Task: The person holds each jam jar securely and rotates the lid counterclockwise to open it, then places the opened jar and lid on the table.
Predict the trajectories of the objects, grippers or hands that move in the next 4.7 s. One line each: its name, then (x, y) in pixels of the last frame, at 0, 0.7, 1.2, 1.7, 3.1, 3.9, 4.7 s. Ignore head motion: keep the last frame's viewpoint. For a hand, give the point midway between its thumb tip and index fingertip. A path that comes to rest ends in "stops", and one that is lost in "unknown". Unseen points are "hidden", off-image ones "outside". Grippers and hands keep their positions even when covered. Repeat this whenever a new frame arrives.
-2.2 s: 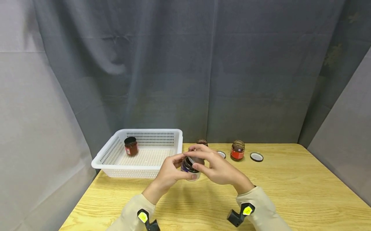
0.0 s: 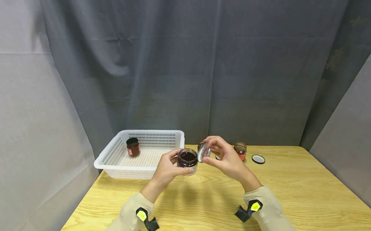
dark jam jar with white and purple label: (188, 162) (189, 161) (199, 163) (204, 163) (205, 169) stops
silver jar lid with stained white inside: (204, 153) (209, 154) (221, 155) (226, 160) (227, 171) stops
left hand: (196, 159) (197, 158) (207, 160) (211, 160) (213, 166) stops
right hand: (210, 153) (216, 155) (229, 159) (234, 164) (230, 170) stops

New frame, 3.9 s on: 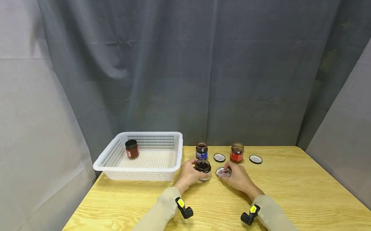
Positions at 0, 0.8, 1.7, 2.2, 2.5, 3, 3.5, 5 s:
left hand: (210, 166) (211, 168) (211, 167) (209, 164) (209, 164) (212, 162) (213, 160) (186, 142)
right hand: (227, 171) (226, 171) (225, 171) (225, 170) (226, 170) (224, 167) (223, 163) (210, 162)

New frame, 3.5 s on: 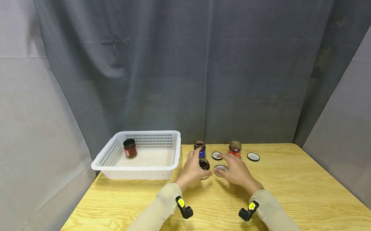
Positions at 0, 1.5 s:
left hand: (211, 158) (184, 140)
right hand: (221, 161) (207, 160)

